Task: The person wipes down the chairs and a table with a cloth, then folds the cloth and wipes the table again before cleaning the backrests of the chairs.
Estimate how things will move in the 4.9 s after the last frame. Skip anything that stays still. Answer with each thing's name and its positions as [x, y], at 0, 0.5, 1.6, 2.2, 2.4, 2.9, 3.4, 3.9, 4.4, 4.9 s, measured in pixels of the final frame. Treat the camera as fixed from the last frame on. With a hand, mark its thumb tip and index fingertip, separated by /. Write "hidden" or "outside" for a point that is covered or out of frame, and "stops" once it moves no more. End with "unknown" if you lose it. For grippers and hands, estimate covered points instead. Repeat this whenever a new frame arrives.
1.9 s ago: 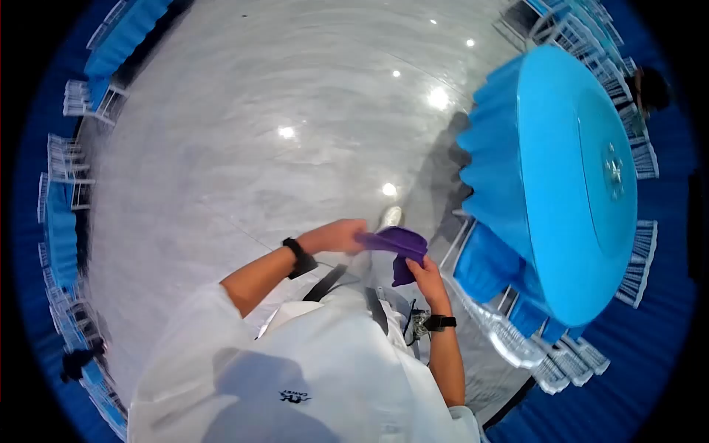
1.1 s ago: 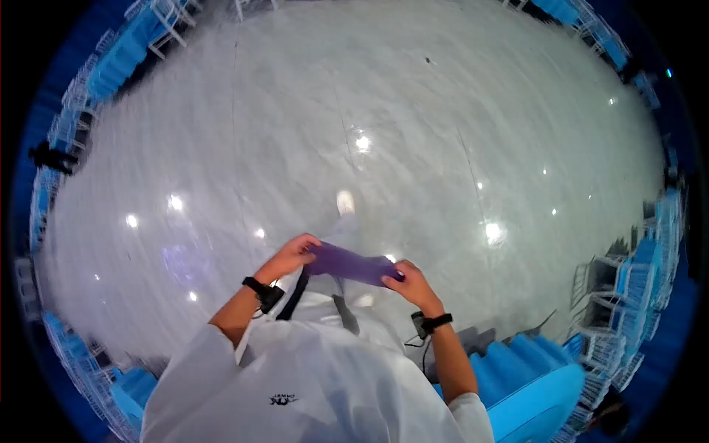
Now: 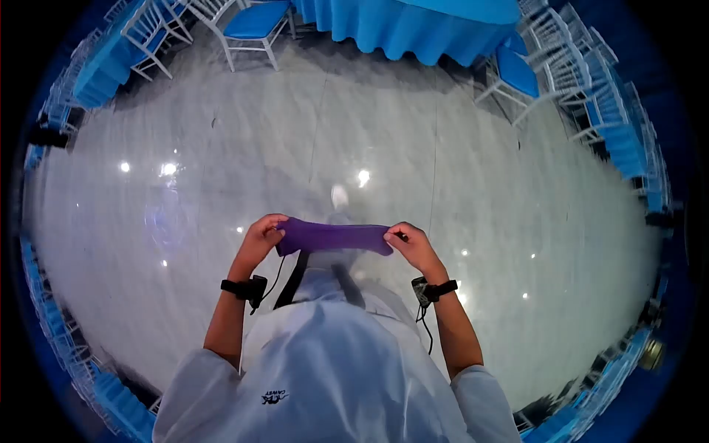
purple cloth: [335, 237] [418, 42] outside outside outside outside outside outside outside outside
left hand: [284, 232]/[288, 218] [384, 33]/[383, 34] outside outside outside outside outside outside outside outside
right hand: [388, 236]/[390, 236] [449, 56]/[450, 53] [418, 5]/[423, 1] [398, 3]/outside [392, 3]/[404, 0] outside outside [410, 4]/outside [393, 2]/outside outside

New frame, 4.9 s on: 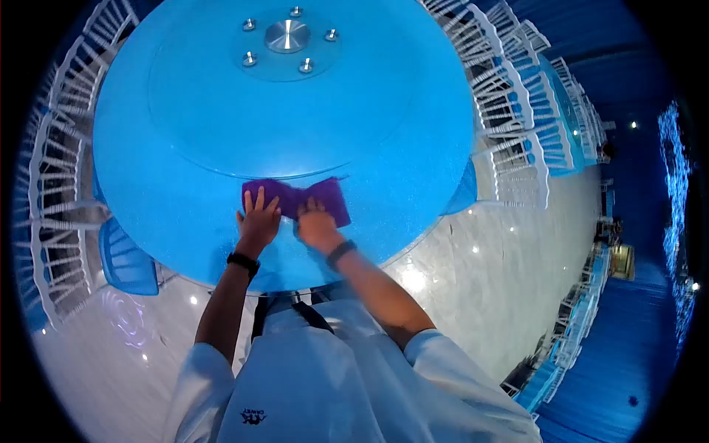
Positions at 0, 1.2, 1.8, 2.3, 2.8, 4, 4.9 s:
purple cloth: [294, 200] [395, 224] [473, 175] [552, 195] [542, 197] [538, 191] [535, 185]
left hand: [277, 217]/[275, 201] [390, 231]/[364, 217] [469, 179]/[463, 169] [551, 201]/[546, 193] [541, 206]/[537, 204] [533, 207]/[531, 202] [532, 198]/[530, 192]
right hand: [303, 224]/[305, 208] [429, 237]/[426, 231] [488, 199]/[487, 193] [557, 196]/[558, 192] [547, 193]/[546, 188] [541, 193]/[543, 185] [538, 186]/[539, 178]

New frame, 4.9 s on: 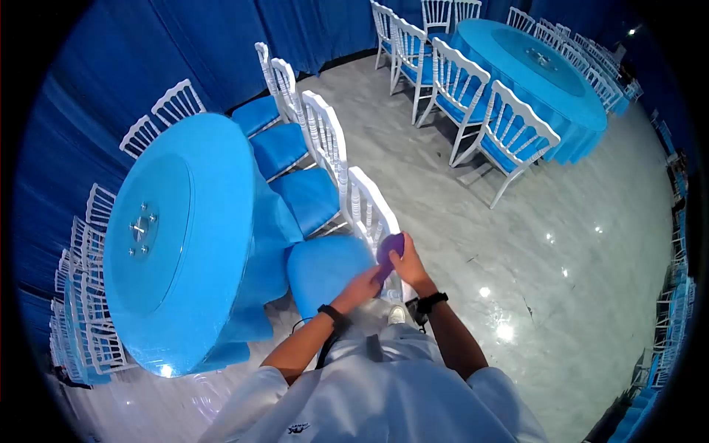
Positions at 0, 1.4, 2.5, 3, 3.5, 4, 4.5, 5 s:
purple cloth: [388, 253] [409, 270] [389, 288] [412, 263] [428, 255] [404, 202] [392, 212] [410, 249]
left hand: [379, 283]/[382, 270] [408, 285]/[410, 278] outside [424, 277]/[401, 263] [418, 260]/[407, 261] [392, 202]/[369, 193] [394, 220]/[369, 217] [406, 258]/[384, 255]
right hand: [392, 253]/[403, 233] [405, 271]/[395, 277] [411, 276]/[407, 258] [430, 271]/[426, 259] [451, 250]/[449, 248] [420, 204]/[420, 200] [395, 200]/[391, 197] [418, 239]/[413, 237]

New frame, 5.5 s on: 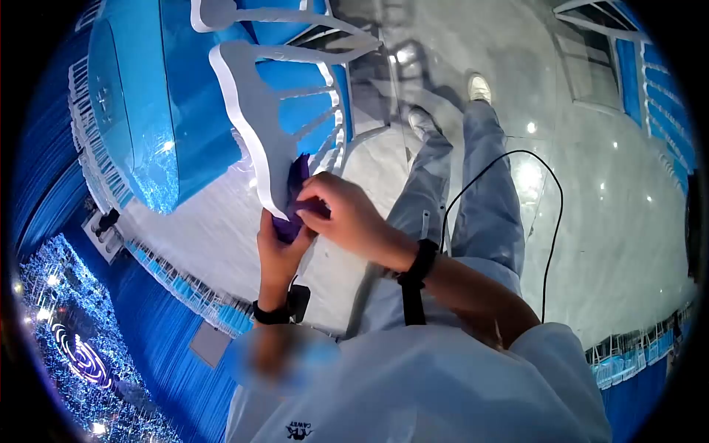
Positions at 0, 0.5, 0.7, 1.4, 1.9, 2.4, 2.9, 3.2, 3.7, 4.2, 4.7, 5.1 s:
purple cloth: [295, 206] [295, 207] [304, 202] [294, 206] [294, 211] [305, 199] [270, 167] [291, 162] [280, 172] [271, 179] [276, 187] [282, 182]
left hand: [311, 221]/[291, 199] [313, 224]/[293, 190] [310, 222]/[289, 189] [304, 218]/[288, 189] [303, 219]/[289, 191] [303, 217]/[290, 192] [282, 181]/[234, 145] [288, 161]/[257, 119] [266, 162]/[248, 123] [249, 167]/[241, 126] [254, 168]/[249, 121] [254, 166]/[246, 126]
right hand: [302, 211]/[309, 195] [302, 202]/[311, 189] [307, 189]/[317, 177] [294, 198]/[303, 184] [294, 190]/[304, 178] [305, 180]/[316, 170] [283, 162]/[296, 150] [293, 146]/[303, 137] [288, 149]/[301, 139] [284, 157]/[295, 144] [293, 185]/[298, 169] [299, 165]/[308, 158]

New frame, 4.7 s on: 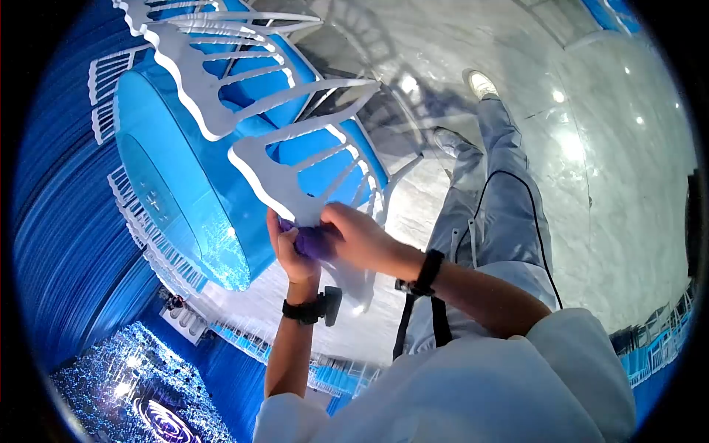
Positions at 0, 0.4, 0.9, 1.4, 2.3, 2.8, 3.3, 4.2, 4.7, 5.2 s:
purple cloth: [314, 240] [320, 236] [323, 236] [301, 200] [290, 208] [287, 204] [286, 200] [292, 209] [299, 209] [298, 202]
left hand: [290, 230]/[278, 195] [292, 229]/[278, 200] [293, 230]/[281, 201] [278, 200]/[268, 181] [275, 208]/[265, 185] [273, 207]/[264, 186] [271, 204]/[268, 183] [272, 203]/[269, 183] [270, 205]/[264, 181] [277, 210]/[280, 206]
right hand: [327, 236]/[326, 221] [330, 218]/[335, 211] [338, 223]/[340, 214] [290, 180]/[280, 169] [280, 191]/[263, 165] [283, 195]/[264, 170] [291, 220]/[268, 177] [294, 225]/[273, 183] [298, 209]/[285, 177] [284, 182]/[284, 154]

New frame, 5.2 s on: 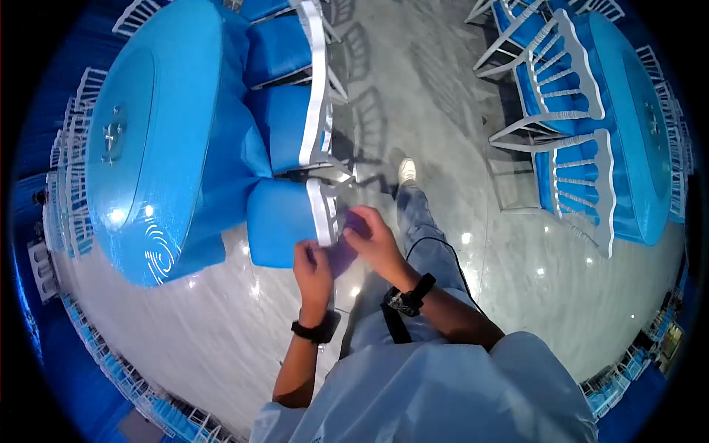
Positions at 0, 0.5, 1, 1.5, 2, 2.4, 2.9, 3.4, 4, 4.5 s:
purple cloth: [342, 250] [331, 116] [323, 153] [319, 199] [319, 184] [327, 145] [340, 63] [328, 33] [327, 54] [325, 61]
left hand: [317, 247]/[316, 244] [306, 113]/[296, 109] [302, 156]/[305, 154] [279, 218]/[282, 210] [303, 376]/[304, 370] [306, 160]/[295, 147] [325, 76]/[316, 66] [313, 63]/[305, 65] [309, 61]/[304, 72] [318, 76]/[304, 82]
right hand: [347, 232]/[351, 213] [341, 94]/[343, 95] [325, 142]/[325, 126] [323, 171]/[327, 163] [328, 161]/[329, 154] [338, 139]/[332, 134] [340, 50]/[333, 48] [353, 17]/[351, 13] [338, 50]/[333, 52] [339, 49]/[338, 49]

